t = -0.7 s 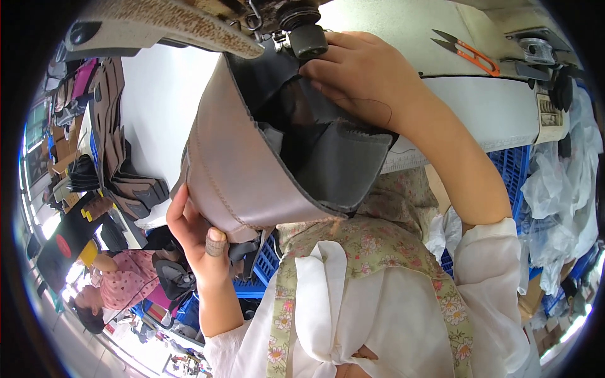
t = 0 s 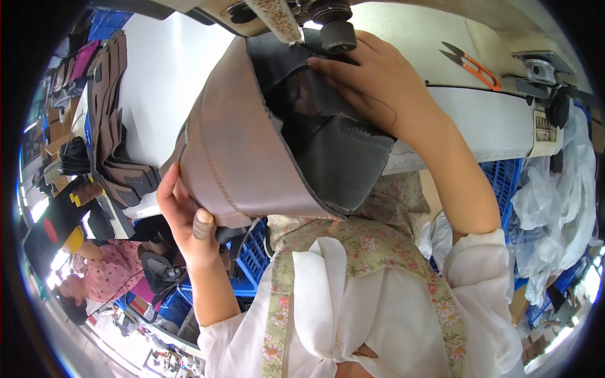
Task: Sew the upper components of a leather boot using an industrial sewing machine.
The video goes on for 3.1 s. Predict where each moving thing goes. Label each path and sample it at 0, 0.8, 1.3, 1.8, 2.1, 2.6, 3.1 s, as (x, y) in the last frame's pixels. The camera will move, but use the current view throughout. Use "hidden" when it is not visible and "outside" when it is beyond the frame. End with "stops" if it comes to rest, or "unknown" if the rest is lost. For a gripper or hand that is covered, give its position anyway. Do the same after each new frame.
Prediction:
brown leather boot upper: (269, 140) (261, 136) (259, 132) (260, 131) (262, 130) (260, 128) (251, 127)

